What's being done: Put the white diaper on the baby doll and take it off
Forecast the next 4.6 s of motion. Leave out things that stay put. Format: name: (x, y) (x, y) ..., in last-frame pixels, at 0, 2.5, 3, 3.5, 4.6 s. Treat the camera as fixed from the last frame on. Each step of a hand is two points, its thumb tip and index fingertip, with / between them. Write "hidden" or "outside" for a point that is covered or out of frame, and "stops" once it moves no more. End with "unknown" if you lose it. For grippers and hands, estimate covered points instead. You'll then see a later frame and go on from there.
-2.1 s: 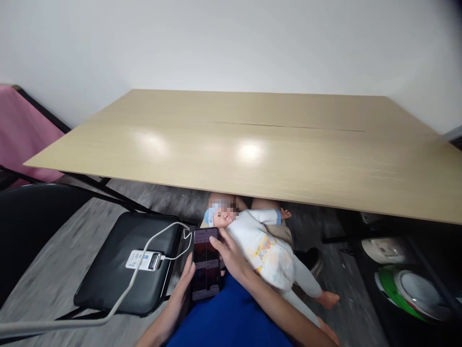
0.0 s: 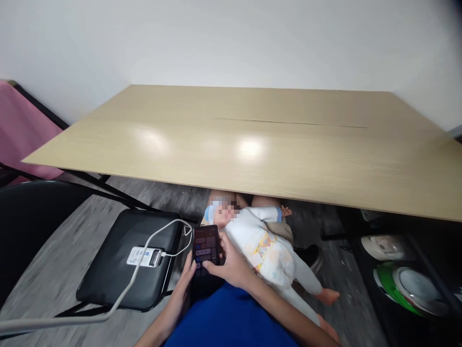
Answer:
black smartphone: (207, 258) (165, 258) (161, 243) (157, 227) (157, 227)
white printed diaper: (274, 259) (274, 259) (274, 259) (274, 259) (271, 268)
left hand: (194, 259)/(197, 242) (163, 257)/(172, 250) unknown
right hand: (205, 266)/(209, 241) (228, 248)/(224, 245) (286, 235)/(276, 238) (279, 243)/(275, 238) (256, 249)/(252, 252)

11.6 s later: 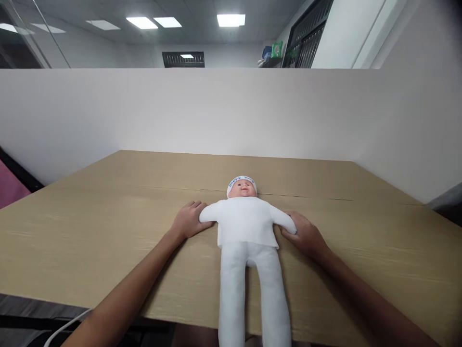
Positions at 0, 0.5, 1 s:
baby doll in white clothes: (247, 236) (242, 199) (243, 188)
left hand: (213, 221)/(209, 213) (216, 191)/(209, 185) (220, 183)/(211, 178)
right hand: (283, 227)/(282, 220) (270, 194)/(272, 190) (267, 185)/(270, 180)

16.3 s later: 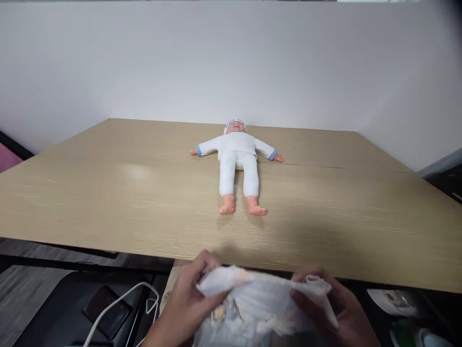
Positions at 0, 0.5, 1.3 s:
white printed diaper: (260, 313) (236, 273) (230, 273)
left hand: (230, 284)/(215, 283) (215, 213)/(208, 215) (186, 215)/(184, 216)
right hand: (293, 283)/(299, 284) (277, 226)/(280, 226) (234, 256)/(225, 228)

